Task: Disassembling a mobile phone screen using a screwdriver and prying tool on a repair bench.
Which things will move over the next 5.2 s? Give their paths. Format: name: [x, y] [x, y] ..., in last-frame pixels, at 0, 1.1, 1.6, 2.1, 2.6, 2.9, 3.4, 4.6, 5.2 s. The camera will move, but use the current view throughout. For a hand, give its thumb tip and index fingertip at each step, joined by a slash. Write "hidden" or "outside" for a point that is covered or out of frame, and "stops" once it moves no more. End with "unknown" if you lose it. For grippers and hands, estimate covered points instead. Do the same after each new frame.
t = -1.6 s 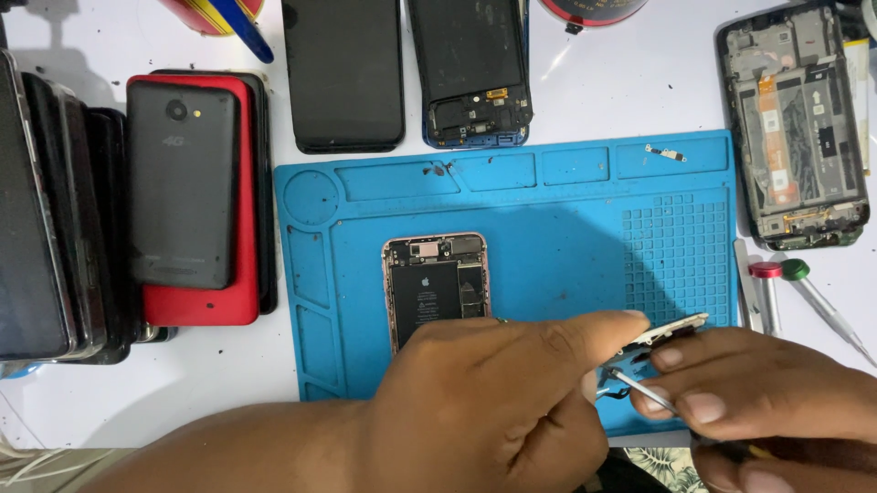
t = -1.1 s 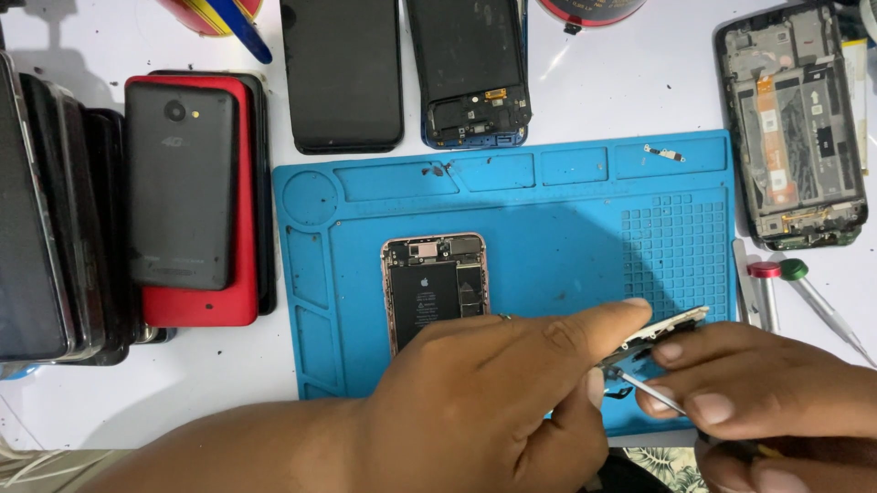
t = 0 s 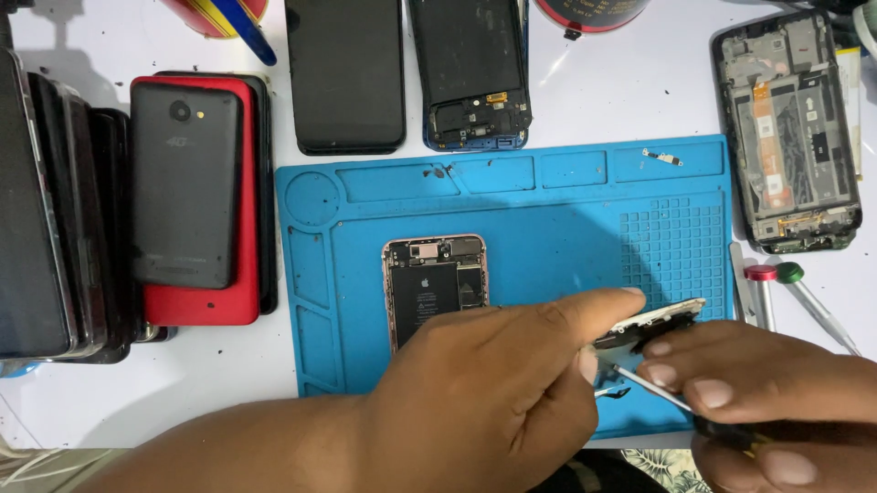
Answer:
black and yellow screwdriver: [713, 425] [705, 421] [700, 411] [705, 417] [708, 419] [705, 416] [696, 418] [697, 422] [679, 435]
right hand: [767, 452]/[705, 380] [725, 456]/[695, 405] [710, 447]/[725, 426] [724, 455]/[724, 428] [740, 460]/[697, 383] [720, 457]/[704, 405] [718, 484]/[709, 431] [726, 451]/[683, 392] [689, 462]/[669, 395]

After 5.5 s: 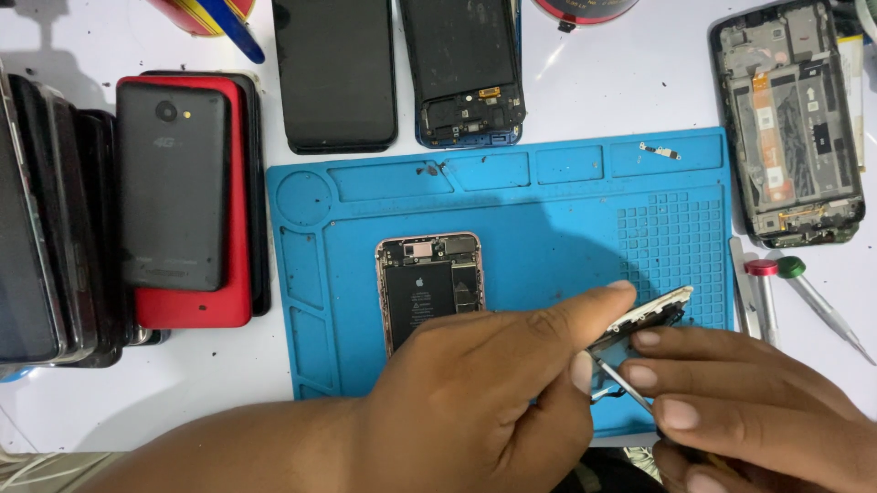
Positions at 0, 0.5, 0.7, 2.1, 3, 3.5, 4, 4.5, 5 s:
black and yellow screwdriver: [674, 438] [683, 443] [692, 440] [691, 431] [695, 439] [695, 435] [698, 437] [691, 429] [693, 424]
left hand: [577, 359]/[609, 289] [573, 359]/[609, 296] [574, 368]/[612, 290] [561, 358]/[604, 300] [570, 363]/[613, 310] [578, 368]/[608, 306] [578, 366]/[610, 311] [571, 355]/[609, 307] [578, 358]/[609, 301]
right hand: [688, 471]/[665, 402] [694, 471]/[672, 405] [710, 473]/[682, 401] [721, 464]/[672, 405] [731, 462]/[682, 401] [720, 475]/[700, 440] [738, 471]/[686, 406] [701, 481]/[700, 444] [724, 469]/[684, 406]

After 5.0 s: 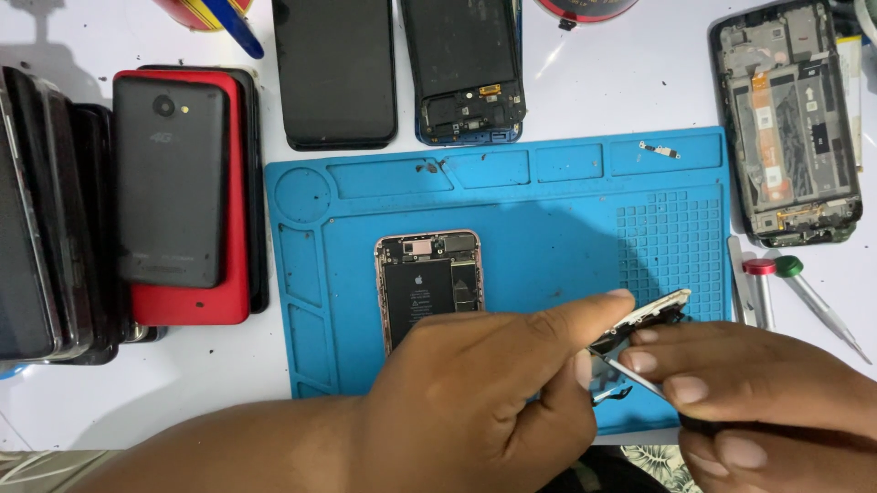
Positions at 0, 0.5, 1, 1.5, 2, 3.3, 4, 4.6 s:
black and yellow screwdriver: [692, 422] [694, 425] [699, 425] [696, 431] [693, 430] [686, 421] [682, 407] [686, 408]
right hand: [723, 467]/[683, 404] [729, 465]/[688, 414] [736, 461]/[688, 388] [705, 473]/[715, 450] [719, 470]/[698, 430] [705, 465]/[680, 418] [711, 434]/[663, 374] [711, 446]/[669, 379]

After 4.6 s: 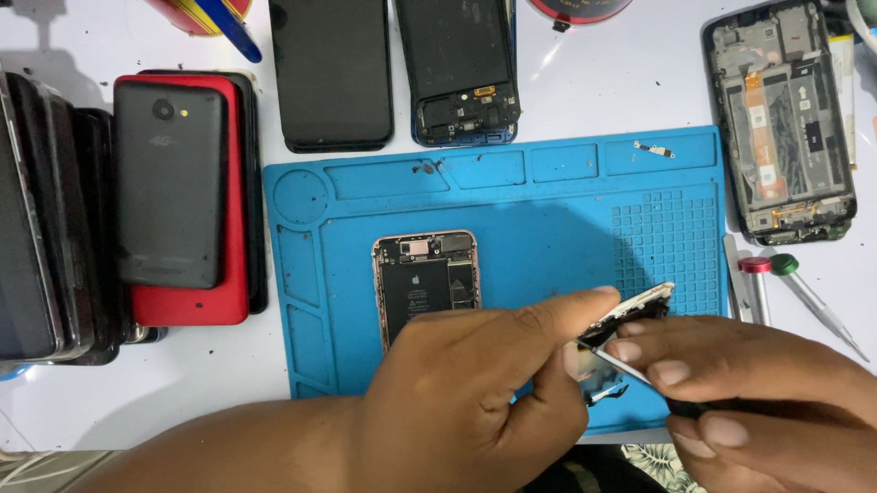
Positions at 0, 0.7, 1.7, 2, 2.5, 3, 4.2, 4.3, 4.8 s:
right hand: [705, 443]/[662, 377] [721, 448]/[672, 378] [713, 459]/[684, 396] [718, 451]/[669, 382] [696, 455]/[714, 421] [707, 455]/[687, 392] [717, 450]/[674, 378] [719, 449]/[671, 378] [701, 435]/[655, 377]

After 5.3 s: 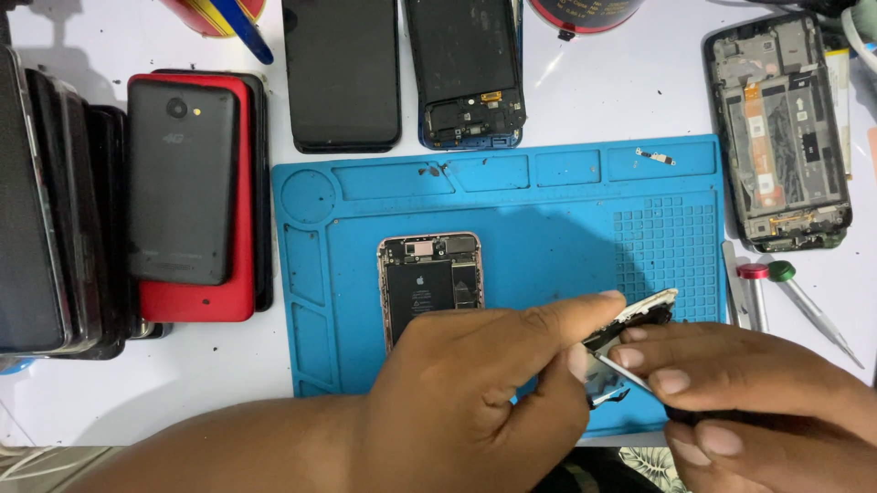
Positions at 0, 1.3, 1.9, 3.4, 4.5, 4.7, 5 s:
white phone screen assembly: [604, 348] [533, 304] [575, 366] [591, 375] [576, 365] stops
black and yellow screwdriver: [680, 414] [725, 169] [664, 151] [629, 307] [689, 270] [722, 268] [729, 272]
small metal bracket: [654, 156] [654, 156] hidden hidden [620, 294] [615, 295] [608, 296]
left hand: [572, 347]/[607, 293] [482, 205]/[521, 175] [551, 263]/[575, 242] [588, 313]/[616, 280] [568, 291]/[598, 277] stops
right hand: [685, 454]/[699, 424] [703, 171]/[713, 144] [678, 168]/[689, 150] [636, 297]/[608, 281] [631, 296]/[641, 279] [629, 299]/[654, 286] [628, 303]/[645, 283]

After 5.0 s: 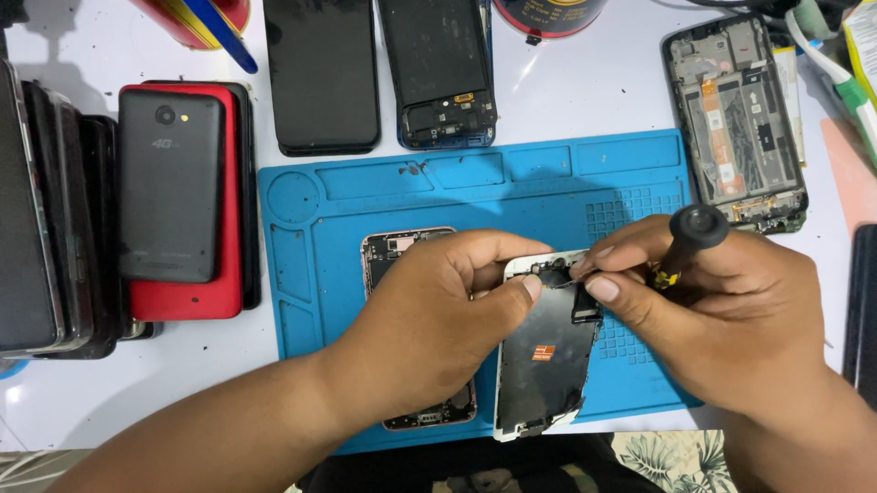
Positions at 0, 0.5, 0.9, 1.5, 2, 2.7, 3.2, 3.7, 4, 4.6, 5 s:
black and yellow screwdriver: [682, 252] [680, 263] [687, 268] [662, 315] [790, 278] [637, 278] [619, 284] [676, 251] [657, 252] [658, 255] [660, 259]
small metal bracket: [573, 279] [577, 281] [576, 280] [566, 267] [559, 271] [549, 275] [550, 276] [551, 276] [551, 276] [552, 281] hidden
left hand: [536, 280]/[565, 264] [536, 280]/[567, 266] [537, 279]/[566, 266] [539, 281]/[567, 270] [535, 281]/[561, 267] [542, 286]/[573, 268] [546, 283]/[579, 282] [528, 284]/[570, 272] [527, 284]/[578, 286] [531, 285]/[577, 277] [543, 284]/[574, 286]
right hand: [594, 286]/[609, 267] [603, 285]/[613, 281] [602, 288]/[613, 283] [613, 272]/[586, 269] [676, 253]/[656, 264] [575, 292]/[602, 274] [561, 293]/[596, 281] [596, 271]/[610, 248] [582, 266]/[593, 260] [576, 272]/[591, 268] [571, 279]/[591, 269]

